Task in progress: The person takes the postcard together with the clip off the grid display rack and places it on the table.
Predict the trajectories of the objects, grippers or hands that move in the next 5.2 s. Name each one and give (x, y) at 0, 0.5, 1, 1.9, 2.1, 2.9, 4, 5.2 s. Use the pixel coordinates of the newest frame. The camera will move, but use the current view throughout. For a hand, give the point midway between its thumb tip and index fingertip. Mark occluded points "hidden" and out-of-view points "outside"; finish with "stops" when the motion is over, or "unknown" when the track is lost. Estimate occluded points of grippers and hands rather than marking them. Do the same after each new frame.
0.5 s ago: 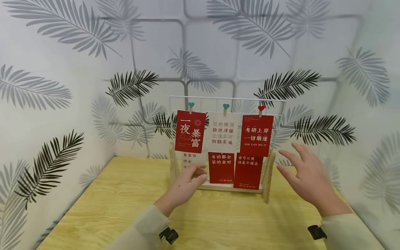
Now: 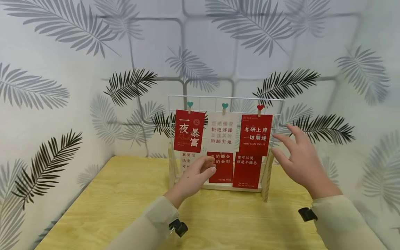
left hand: (215, 161) (224, 157) (233, 150) (239, 147) (240, 147) (241, 147) (239, 146) (238, 149)
right hand: (268, 141) (266, 129) (261, 120) (260, 109) (259, 108) (255, 109) (257, 108) (264, 112)

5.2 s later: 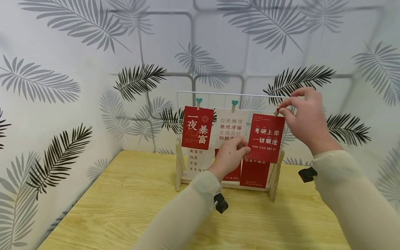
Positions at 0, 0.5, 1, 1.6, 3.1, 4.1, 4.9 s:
red postcard reading YOU CAN DO IT: (265, 138) (265, 144) (264, 153) (262, 162) (258, 192) (257, 202) (258, 207)
red heart clip: (277, 112) (285, 119) (289, 128) (294, 140) (289, 179) (286, 190) (286, 202)
left hand: (247, 148) (246, 152) (245, 160) (245, 168) (242, 195) (243, 204) (243, 207)
right hand: (276, 110) (283, 116) (288, 125) (293, 136) (284, 173) (280, 183) (280, 193)

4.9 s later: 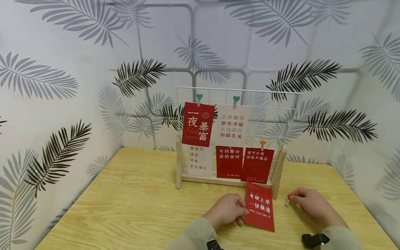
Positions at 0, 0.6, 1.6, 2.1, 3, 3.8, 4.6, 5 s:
left hand: (245, 205) (245, 206) (246, 201) (244, 195) (242, 188) (233, 175) (227, 160) (223, 151)
right hand: (283, 191) (283, 191) (282, 182) (281, 179) (273, 170) (269, 159) (264, 143) (262, 134)

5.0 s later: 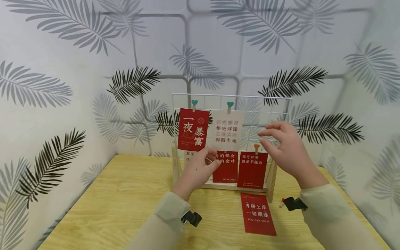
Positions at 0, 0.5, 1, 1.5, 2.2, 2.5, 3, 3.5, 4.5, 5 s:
left hand: (218, 155) (215, 144) (214, 137) (215, 133) (216, 134) (215, 134) (214, 135) stops
right hand: (256, 137) (250, 124) (239, 111) (235, 108) (230, 106) stops

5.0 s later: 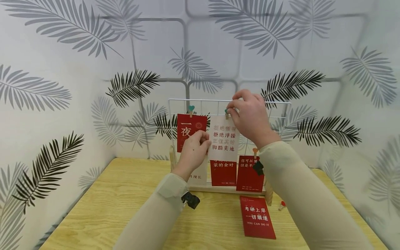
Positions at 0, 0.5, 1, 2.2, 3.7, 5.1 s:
white postcard with red and gray text: (224, 138) (223, 139) (224, 142) (222, 167) (223, 201) (226, 210)
teal heart clip: (227, 112) (229, 112) (232, 113) (255, 143) (282, 181) (289, 205)
left hand: (211, 138) (211, 139) (211, 142) (209, 167) (212, 194) (213, 204)
right hand: (227, 110) (230, 109) (233, 110) (255, 139) (277, 174) (284, 195)

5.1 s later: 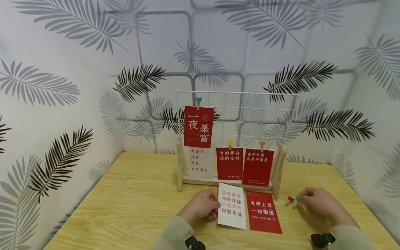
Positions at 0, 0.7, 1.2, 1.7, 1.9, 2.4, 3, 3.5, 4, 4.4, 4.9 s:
left hand: (219, 198) (220, 200) (219, 200) (219, 199) (219, 199) (220, 195) (218, 185) (213, 177) (204, 168) (198, 158) (188, 140)
right hand: (291, 191) (292, 195) (292, 196) (291, 192) (291, 190) (286, 182) (276, 176) (265, 168) (252, 151) (240, 136) (222, 120)

